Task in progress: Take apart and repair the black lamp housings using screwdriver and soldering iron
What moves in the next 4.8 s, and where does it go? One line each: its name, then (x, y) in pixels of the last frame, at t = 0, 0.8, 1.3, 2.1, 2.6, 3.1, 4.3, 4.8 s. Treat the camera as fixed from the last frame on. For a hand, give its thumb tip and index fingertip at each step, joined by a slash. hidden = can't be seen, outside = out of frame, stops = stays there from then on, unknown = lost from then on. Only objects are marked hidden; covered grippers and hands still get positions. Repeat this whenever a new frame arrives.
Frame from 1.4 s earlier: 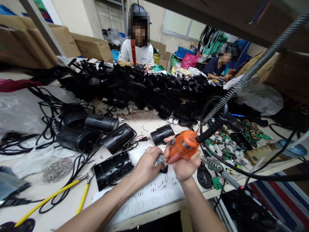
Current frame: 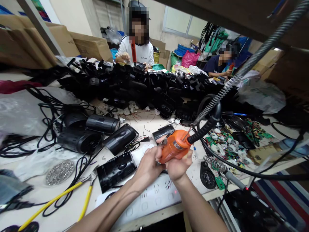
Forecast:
orange electric screwdriver: (175, 146) (172, 138) (200, 149) (192, 149) (201, 156) (189, 156) (193, 156) (193, 158)
round white LED lamp module: hidden hidden (164, 160) (164, 160) (163, 160) (166, 161) (156, 154) (157, 153)
left hand: (161, 164)/(163, 158) (163, 164)/(163, 154) (166, 165)/(167, 160) (166, 166)/(166, 160) (164, 165)/(166, 161) (164, 162)/(164, 163) (155, 158)/(158, 145) (155, 157)/(158, 144)
right hand: (192, 149)/(160, 147) (192, 139)/(157, 141) (229, 156)/(178, 142) (212, 152)/(174, 144) (224, 163)/(179, 147) (212, 162)/(173, 152) (220, 168)/(176, 147) (219, 164)/(177, 148)

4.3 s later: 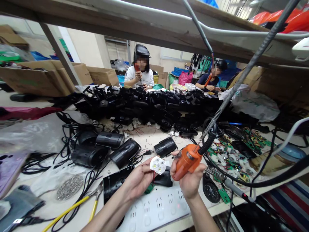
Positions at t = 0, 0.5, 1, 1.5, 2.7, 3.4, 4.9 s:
orange electric screwdriver: (187, 161) (187, 162) (187, 162) (189, 162) (199, 157) (184, 153) (177, 149)
round white LED lamp module: (158, 165) (158, 164) (158, 165) (159, 165) (165, 172) (165, 171) (162, 171)
left hand: (157, 169)/(159, 156) (157, 168)/(159, 155) (158, 168)/(161, 156) (159, 167)/(160, 158) (166, 175)/(167, 169) (166, 175)/(167, 170) (165, 174)/(164, 166)
right hand: (207, 168)/(173, 155) (206, 165)/(174, 155) (205, 165)/(174, 155) (207, 165)/(175, 155) (219, 161)/(184, 150) (197, 155)/(171, 150) (192, 149)/(162, 151)

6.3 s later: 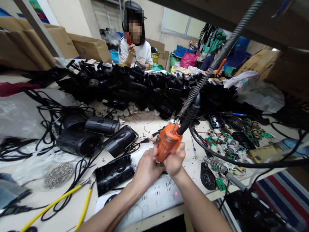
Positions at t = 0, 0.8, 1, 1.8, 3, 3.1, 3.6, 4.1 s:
orange electric screwdriver: (168, 142) (161, 137) (166, 136) (200, 147) (192, 144) (201, 148) (209, 161) (206, 145)
round white LED lamp module: hidden hidden hidden (162, 159) (161, 159) (161, 160) (164, 154) (149, 154)
left hand: (161, 164)/(162, 156) (161, 164)/(161, 160) (161, 164)/(160, 159) (164, 164)/(162, 156) (164, 163)/(161, 157) (164, 165)/(162, 155) (163, 158)/(166, 155) (148, 157)/(151, 144)
right hand: (185, 143)/(153, 146) (179, 134)/(144, 143) (184, 134)/(149, 143) (218, 145)/(171, 145) (206, 141)/(166, 143) (214, 144)/(171, 143) (217, 157)/(174, 151) (219, 144)/(188, 136)

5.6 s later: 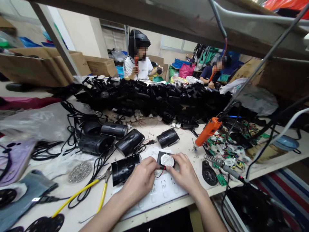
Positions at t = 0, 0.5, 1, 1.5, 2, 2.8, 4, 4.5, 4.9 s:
grey and black soldering iron: (234, 173) (234, 173) (241, 174) (206, 171) (175, 168) (176, 167) (198, 193) (197, 192) (196, 190)
left hand: (152, 171)/(161, 172) (161, 169)/(163, 169) (157, 166)/(161, 168) (161, 168)/(166, 171) (157, 168)/(165, 170) (162, 167)/(162, 172) (164, 166)/(165, 172) stops
right hand: (170, 165)/(168, 157) (224, 174)/(225, 181) (230, 167)/(229, 164) unknown

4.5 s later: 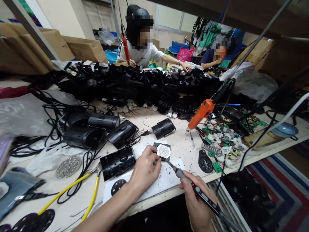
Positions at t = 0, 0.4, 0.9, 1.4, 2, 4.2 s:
grey and black soldering iron: (192, 184) (190, 182) (190, 182) (189, 181) (198, 184) hidden
small green circuit board: hidden hidden hidden hidden (147, 163) (152, 180)
left hand: (159, 159)/(160, 163) (159, 159)/(161, 164) (159, 159)/(161, 164) (158, 161)/(160, 166) (153, 166)/(154, 170) (178, 143)/(184, 149)
right hand: (184, 179)/(183, 173) (183, 175)/(181, 171) (183, 175)/(181, 171) (182, 174)/(180, 170) (190, 182)/(190, 172) unknown

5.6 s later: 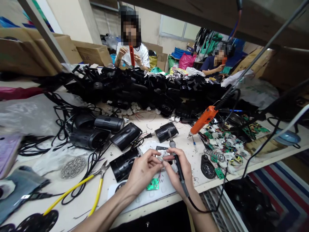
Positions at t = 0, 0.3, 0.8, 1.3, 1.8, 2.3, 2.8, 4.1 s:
grey and black soldering iron: (178, 163) (179, 163) (181, 166) (173, 164) (176, 165) (198, 183) (190, 194) (191, 192)
left hand: (163, 164)/(161, 157) (164, 163)/(164, 164) (163, 163)/(163, 168) (159, 165)/(160, 169) (161, 163)/(161, 168) (161, 161)/(160, 166) stops
right hand: (169, 161)/(169, 151) (168, 159)/(171, 150) (173, 160)/(174, 153) (168, 163)/(165, 153) (171, 164)/(168, 153) (190, 181)/(186, 169) (185, 191)/(180, 181) (185, 189)/(181, 181)

